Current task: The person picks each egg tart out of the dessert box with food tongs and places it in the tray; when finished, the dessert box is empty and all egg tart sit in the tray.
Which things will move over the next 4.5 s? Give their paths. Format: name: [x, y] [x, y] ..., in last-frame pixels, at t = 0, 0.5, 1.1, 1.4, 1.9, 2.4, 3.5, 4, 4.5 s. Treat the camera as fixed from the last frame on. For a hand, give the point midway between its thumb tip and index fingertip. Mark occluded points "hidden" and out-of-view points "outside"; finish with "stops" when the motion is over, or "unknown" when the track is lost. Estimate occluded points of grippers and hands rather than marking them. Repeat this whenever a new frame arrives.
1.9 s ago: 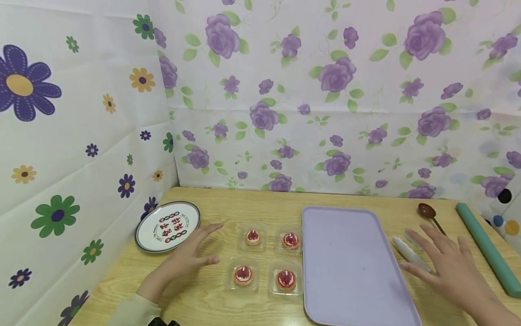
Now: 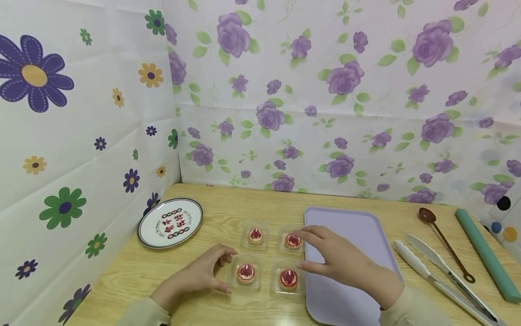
clear plastic dessert box lid: [246, 273] [246, 273] [246, 273] [246, 273] [246, 273] [245, 273] [248, 269] [256, 265] [266, 270]
left hand: [233, 269] [233, 269] [234, 269] [233, 269] [234, 270] [234, 270] [235, 267] [234, 256] [251, 266]
right hand: [290, 246] [270, 248] [250, 255] [241, 260] [235, 268] [233, 266] [240, 255] [259, 259] [278, 267]

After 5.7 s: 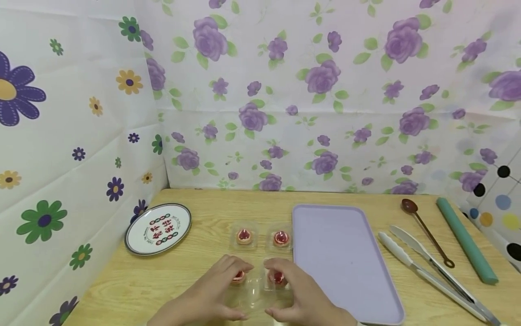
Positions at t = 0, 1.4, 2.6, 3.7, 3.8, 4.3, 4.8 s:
clear plastic dessert box lid: [253, 292] [225, 320] stops
left hand: [248, 287] [221, 311] [230, 284] [258, 267] [258, 267] [261, 270] [262, 270]
right hand: [261, 282] [232, 312] [245, 292] [265, 263] [265, 265] [265, 270] [265, 269]

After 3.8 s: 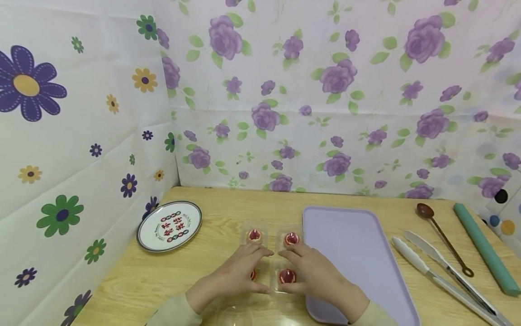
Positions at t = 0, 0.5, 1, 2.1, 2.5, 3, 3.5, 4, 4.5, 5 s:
clear plastic dessert box lid: [287, 277] [287, 277] [288, 277] [288, 276] [289, 270] [288, 270] [287, 272] [290, 282] [290, 297] [287, 308]
left hand: [269, 268] [272, 271] [272, 271] [273, 273] [273, 272] [273, 272] [277, 270] [283, 280] [280, 291] [276, 301]
right hand: [276, 266] [276, 271] [276, 271] [279, 265] [287, 259] [290, 262] [295, 267] [298, 274] [298, 287] [295, 298]

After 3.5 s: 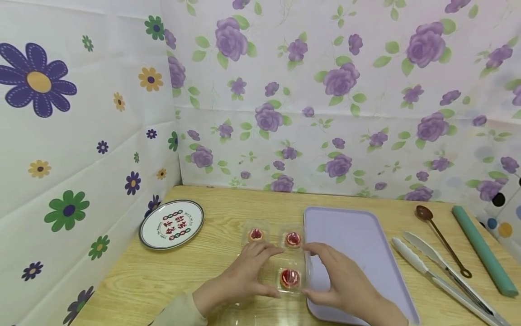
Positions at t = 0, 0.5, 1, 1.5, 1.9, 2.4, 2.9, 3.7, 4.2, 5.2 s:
clear plastic dessert box lid: [290, 270] [293, 280] [293, 295] [289, 306] [288, 312] stops
left hand: [279, 268] [286, 278] [283, 288] [278, 299] [277, 306] [277, 307] [277, 309] [277, 308] [266, 286] [241, 230]
right hand: [298, 265] [301, 272] [301, 285] [297, 296] [296, 304] [293, 310] [292, 313] [294, 311] [302, 289] [283, 233]

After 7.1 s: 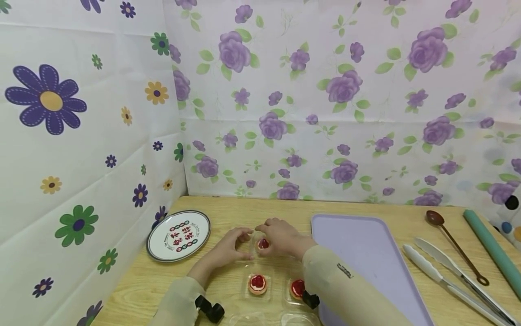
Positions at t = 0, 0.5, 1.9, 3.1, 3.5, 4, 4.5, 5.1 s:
clear plastic dessert box lid: [263, 242] [263, 235] [268, 218] [264, 221] [264, 223] [264, 223] [268, 219] [268, 219]
right hand: [254, 239] [254, 232] [268, 216] [269, 222] [269, 221] [269, 222] [268, 220] [272, 217]

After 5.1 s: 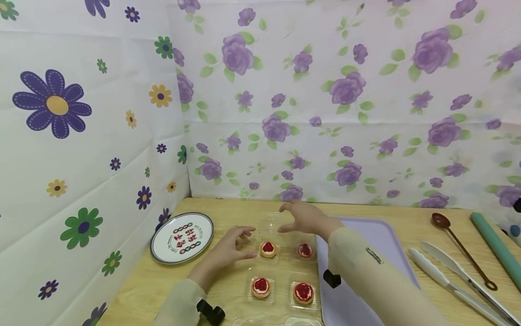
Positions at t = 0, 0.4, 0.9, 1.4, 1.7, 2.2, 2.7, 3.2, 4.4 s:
left hand: [254, 239] [264, 237] [277, 237] [287, 244] [289, 246] stops
right hand: [276, 219] [284, 226] [290, 236] [294, 245] stops

